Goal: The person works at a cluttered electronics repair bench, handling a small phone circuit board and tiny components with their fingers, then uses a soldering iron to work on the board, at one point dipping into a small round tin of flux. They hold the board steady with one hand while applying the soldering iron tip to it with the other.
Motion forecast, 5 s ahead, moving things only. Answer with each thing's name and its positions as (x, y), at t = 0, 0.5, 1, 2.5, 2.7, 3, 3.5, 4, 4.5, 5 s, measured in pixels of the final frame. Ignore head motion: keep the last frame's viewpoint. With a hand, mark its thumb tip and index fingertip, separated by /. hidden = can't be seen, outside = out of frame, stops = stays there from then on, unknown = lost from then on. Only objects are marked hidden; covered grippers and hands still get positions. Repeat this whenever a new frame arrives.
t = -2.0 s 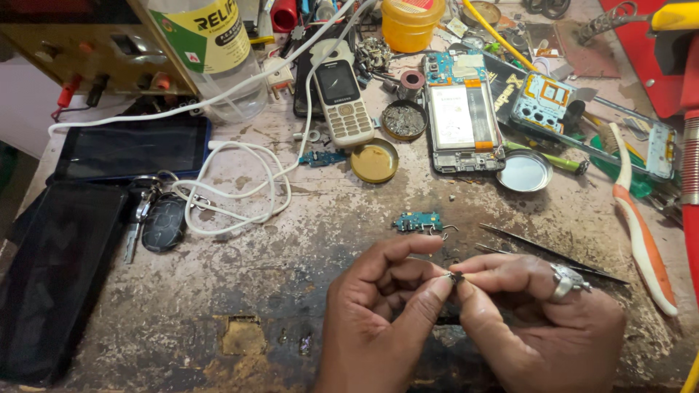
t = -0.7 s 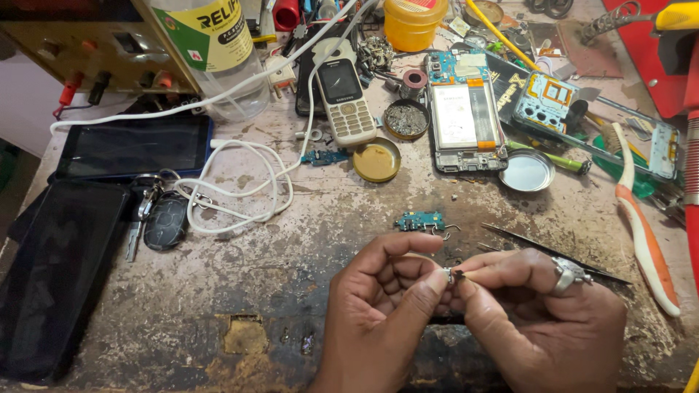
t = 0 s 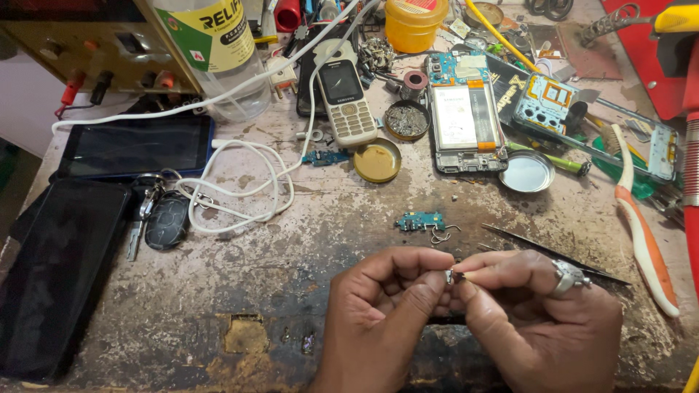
orange and white toothbrush: (635, 218) (622, 193) (536, 295) (541, 291) (498, 289) (543, 287) (507, 286) (530, 287) (544, 299) (459, 323)
tiny silver charging connector: (449, 277) (446, 273) (442, 265) (434, 265) (433, 267) (433, 268) (423, 266) (442, 268) (431, 255) (427, 253)
left hand: (437, 277)/(446, 263) (433, 277)/(439, 260) (434, 274)/(430, 249) (419, 266)/(414, 238) (415, 271)/(411, 240) (418, 265)/(413, 239) (417, 268)/(415, 235) (424, 264)/(421, 234) (419, 261)/(404, 232) (423, 259)/(412, 232)
right hand: (470, 288)/(471, 279) (554, 219)/(573, 203) (566, 293)/(583, 246) (546, 311)/(536, 285) (528, 329)/(518, 303) (543, 309)/(539, 286) (531, 313)/(522, 286) (548, 309)/(531, 285) (550, 312)/(557, 286) (460, 352)/(465, 327)

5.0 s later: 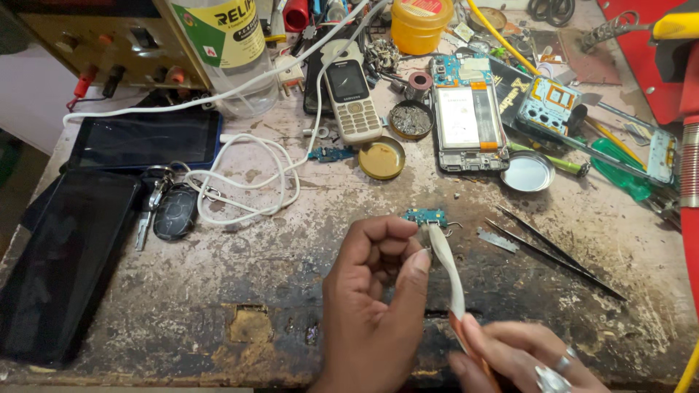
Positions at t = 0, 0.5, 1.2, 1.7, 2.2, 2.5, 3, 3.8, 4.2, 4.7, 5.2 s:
orange and white toothbrush: (459, 321) (473, 293) (602, 195) stops
tiny silver charging connector: (428, 251) (446, 260) (475, 249) (495, 242) (497, 251) (493, 254) stops
left hand: (424, 257)/(414, 230) (439, 268)/(431, 237) (482, 225)/(487, 217) (476, 253)/(486, 217) (480, 253)/(486, 251) (482, 254)/(483, 251) (477, 250)/(481, 255) (478, 253)/(483, 252) (476, 251)/(488, 247) (476, 252)/(492, 246) (474, 256)/(493, 252)
right hand: (459, 351)/(464, 326) (481, 322)/(487, 292) (498, 228)/(499, 207) (509, 258)/(506, 243) (512, 271)/(499, 255) (510, 275)/(501, 266) (503, 282)/(496, 265) (503, 280)/(510, 260) (496, 269)/(515, 252) (488, 266)/(509, 247) (493, 272)/(513, 252)

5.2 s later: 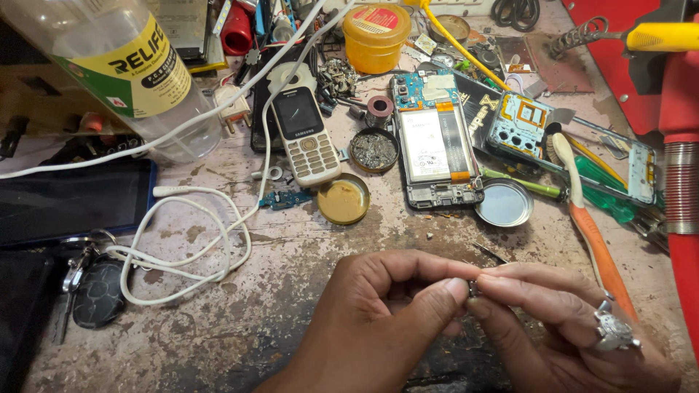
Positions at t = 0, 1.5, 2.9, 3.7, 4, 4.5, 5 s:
tiny silver charging connector: (472, 288) (464, 295) (437, 263) (457, 271) (465, 274) (462, 280) hidden
left hand: (455, 290)/(475, 281) (449, 299)/(447, 302) (427, 264)/(442, 250) (448, 277)/(458, 260) (449, 276)/(459, 262) (451, 283)/(462, 272) (449, 290)/(461, 277)
right hand: (477, 303)/(496, 281) (467, 303)/(475, 281) (476, 299)/(465, 268) (494, 299)/(493, 278) (486, 299)/(482, 279) (488, 302)/(486, 297) (487, 303)/(484, 298)

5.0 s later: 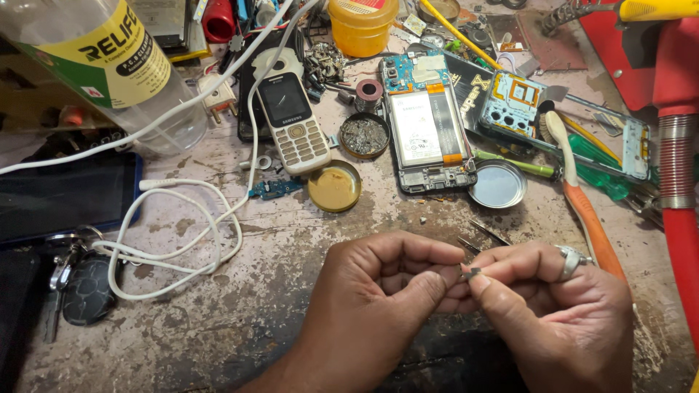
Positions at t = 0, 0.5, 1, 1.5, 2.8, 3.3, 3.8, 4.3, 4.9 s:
left hand: (445, 275)/(457, 262) (444, 275)/(458, 262) (451, 275)/(462, 265) (452, 275)/(461, 262) (447, 274)/(460, 261) (450, 278)/(462, 260) (450, 279)/(462, 266) (447, 278)/(457, 262) (448, 276)/(456, 244)

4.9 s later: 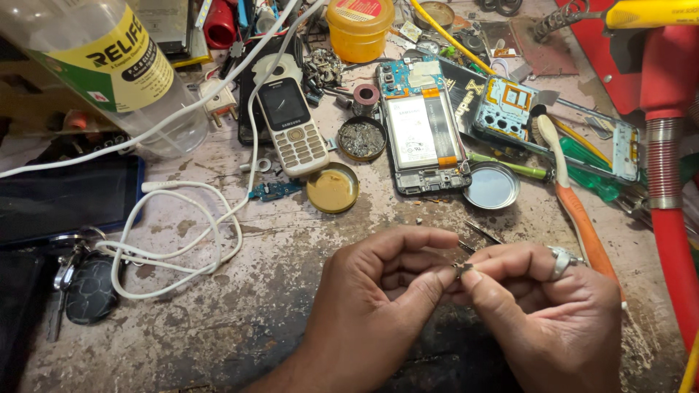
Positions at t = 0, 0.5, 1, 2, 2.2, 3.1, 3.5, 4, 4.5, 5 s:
small teal circuit board: hidden hidden hidden hidden hidden hidden (386, 250) (395, 240) (455, 241) (456, 254)
left hand: (445, 277)/(452, 246) (448, 276)/(454, 240) (445, 273)/(460, 258) (451, 283)/(461, 270) (450, 282)/(462, 268) (447, 261)/(451, 246) (346, 160)/(357, 140) (389, 248)/(382, 235) (444, 266)/(456, 220) (448, 277)/(459, 250)
right hand: (476, 280)/(478, 278) (478, 277)/(479, 275) (485, 286)/(482, 277) (480, 291)/(482, 291) (481, 291)/(483, 289) (480, 281)/(477, 241) (505, 265)/(506, 243) (491, 265)/(496, 243) (499, 264)/(489, 241) (496, 268)/(513, 235)

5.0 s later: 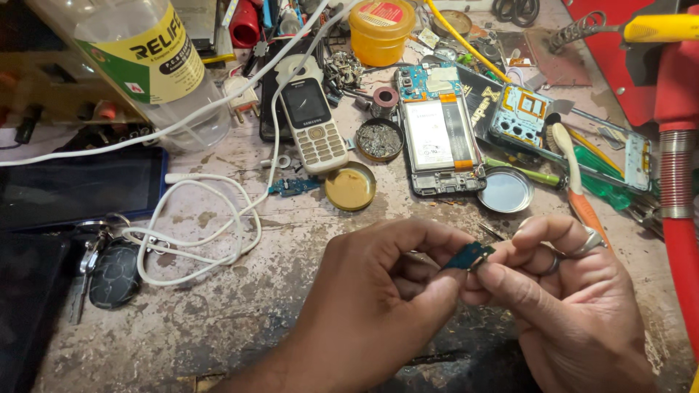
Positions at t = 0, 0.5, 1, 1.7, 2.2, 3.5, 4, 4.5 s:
left hand: (459, 279)/(470, 253) (463, 284)/(470, 266) (464, 284)/(472, 272) (463, 286)/(471, 271) (465, 288)/(468, 273) (455, 275)/(467, 267) (456, 274)/(463, 263) (461, 269)/(458, 258)
right hand: (505, 272)/(523, 241) (500, 281)/(518, 244) (500, 283)/(512, 250) (500, 282)/(515, 249) (496, 283)/(513, 248) (496, 279)/(511, 243) (492, 277)/(508, 240) (489, 271)/(504, 240)

